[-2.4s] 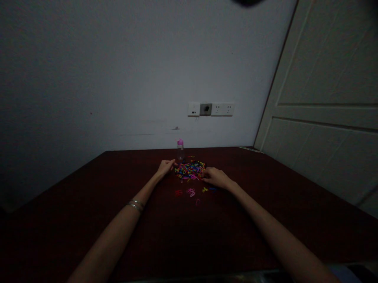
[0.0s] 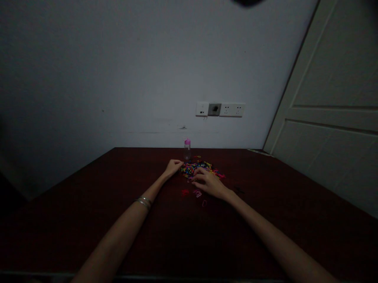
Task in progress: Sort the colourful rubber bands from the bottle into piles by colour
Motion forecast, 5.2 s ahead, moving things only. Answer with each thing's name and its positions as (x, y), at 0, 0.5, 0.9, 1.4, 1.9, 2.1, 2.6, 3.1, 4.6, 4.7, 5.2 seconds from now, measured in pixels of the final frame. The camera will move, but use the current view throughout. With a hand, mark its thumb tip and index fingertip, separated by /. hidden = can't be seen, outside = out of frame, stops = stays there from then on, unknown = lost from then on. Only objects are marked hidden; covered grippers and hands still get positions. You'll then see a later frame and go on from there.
black rubber band: hidden hidden (191, 178) (230, 187) hidden hidden hidden hidden hidden hidden hidden
left hand: (184, 162)/(185, 166) (191, 179)/(191, 179) (191, 178)/(191, 180) (229, 185)/(228, 186) (215, 163)/(214, 167) (188, 155)/(190, 159) (177, 157)/(178, 161) (178, 159)/(179, 164) (178, 159)/(179, 164) (179, 158)/(179, 163) (213, 174)/(213, 171)
right hand: (195, 184)/(193, 182) (214, 168)/(212, 169) (216, 166)/(214, 167) (226, 162)/(225, 163) (227, 167)/(225, 168) (227, 173)/(224, 173) (227, 176)/(221, 173) (224, 176)/(220, 176) (226, 172)/(224, 173) (226, 171)/(224, 172) (219, 171)/(217, 172)

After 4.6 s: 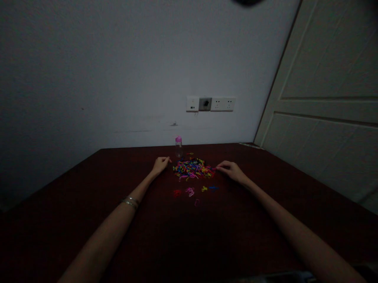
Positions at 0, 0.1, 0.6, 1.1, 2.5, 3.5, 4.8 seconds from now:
red rubber band: (214, 169) (214, 168) (207, 168) (205, 170) (177, 192) hidden hidden
left hand: (170, 157)/(171, 163) (170, 157)/(171, 161) (205, 171)/(205, 168) (204, 173)/(205, 174) (182, 162)/(181, 167) (175, 162)/(176, 166) (173, 163)/(175, 167)
right hand: (218, 168)/(216, 169) (218, 167)/(216, 168) (211, 167)/(209, 168) (210, 168)/(208, 170) (180, 191)/(179, 191) (214, 174)/(213, 173) (205, 176)/(205, 177)

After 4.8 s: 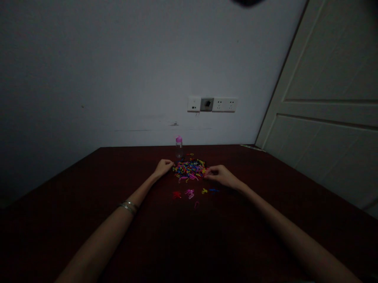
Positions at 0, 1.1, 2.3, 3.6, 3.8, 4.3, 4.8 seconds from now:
red rubber band: hidden hidden hidden hidden hidden (200, 175) (173, 199)
left hand: (173, 164)/(174, 167) (207, 176)/(207, 174) (193, 176)/(194, 177) (166, 154)/(168, 161) (168, 153)/(171, 160) stops
right hand: (205, 177)/(205, 178) (223, 165)/(224, 171) (223, 167)/(224, 173) (218, 173)/(214, 173) (218, 173)/(216, 174) (203, 176)/(202, 177) (178, 197)/(177, 194)

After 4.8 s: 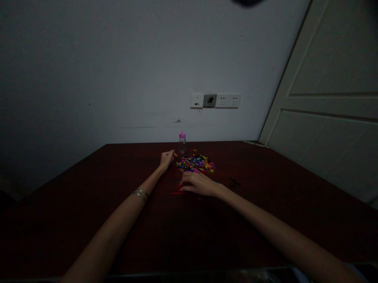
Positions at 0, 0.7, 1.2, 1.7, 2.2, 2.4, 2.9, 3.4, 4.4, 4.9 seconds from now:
yellow rubber band: hidden hidden hidden (189, 175) (191, 174) (201, 175) (206, 181) hidden hidden hidden
blue rubber band: hidden hidden hidden hidden hidden hidden (219, 168) (215, 183) (218, 183) hidden
left hand: (173, 150)/(176, 157) (175, 153)/(178, 159) (184, 158)/(181, 164) (189, 175)/(188, 175) (190, 174)/(190, 176) (197, 175)/(198, 177) (201, 172)/(202, 173) (188, 158)/(187, 160) (172, 154)/(172, 155) (174, 158)/(175, 159)
right hand: (182, 190)/(180, 188) (222, 163)/(219, 165) (222, 163)/(220, 165) (223, 164)/(220, 166) (223, 164)/(220, 165) (223, 164)/(220, 166) (221, 169)/(219, 169) (219, 187)/(214, 182) (218, 170)/(217, 169) (216, 170)/(216, 170)

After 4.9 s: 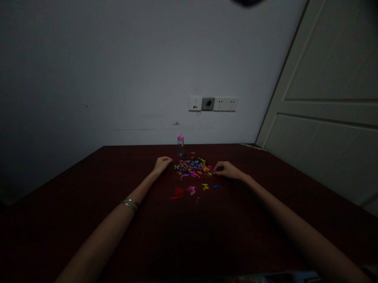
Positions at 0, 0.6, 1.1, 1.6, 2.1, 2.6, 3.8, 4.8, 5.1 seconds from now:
red rubber band: hidden hidden (213, 171) (212, 168) (178, 191) hidden hidden hidden hidden
left hand: (172, 161)/(173, 161) (172, 161)/(173, 162) (172, 161)/(173, 162) (173, 161)/(173, 162) (173, 161)/(173, 162) (181, 164)/(181, 165) (187, 180)/(189, 181) (181, 161)/(179, 167) (180, 161)/(179, 167)
right hand: (214, 173)/(214, 172) (213, 171)/(213, 172) (214, 171)/(214, 172) (214, 167)/(215, 169) (183, 192)/(182, 192) (208, 171)/(205, 171) (222, 172)/(218, 171) (200, 176)/(201, 177) (203, 176)/(203, 176)

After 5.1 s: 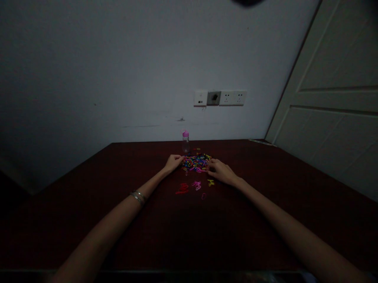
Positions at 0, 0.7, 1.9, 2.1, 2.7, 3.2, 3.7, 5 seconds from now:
pink rubber band: (204, 171) (198, 183) hidden hidden hidden hidden hidden hidden
pink rubber band: hidden hidden (199, 170) (199, 170) (200, 171) (201, 170) (194, 181) hidden
left hand: (185, 157)/(184, 163) (189, 175)/(183, 175) (188, 161)/(184, 166) (181, 153)/(181, 159) (177, 152)/(178, 157) (177, 152)/(178, 157) (178, 152)/(179, 157) (197, 169)/(197, 171)
right hand: (208, 172)/(208, 172) (202, 182)/(201, 181) (208, 170)/(206, 171) (202, 171)/(201, 171) (200, 171)/(202, 171) (201, 169)/(202, 170) (196, 180)/(196, 181) (211, 163)/(209, 165)

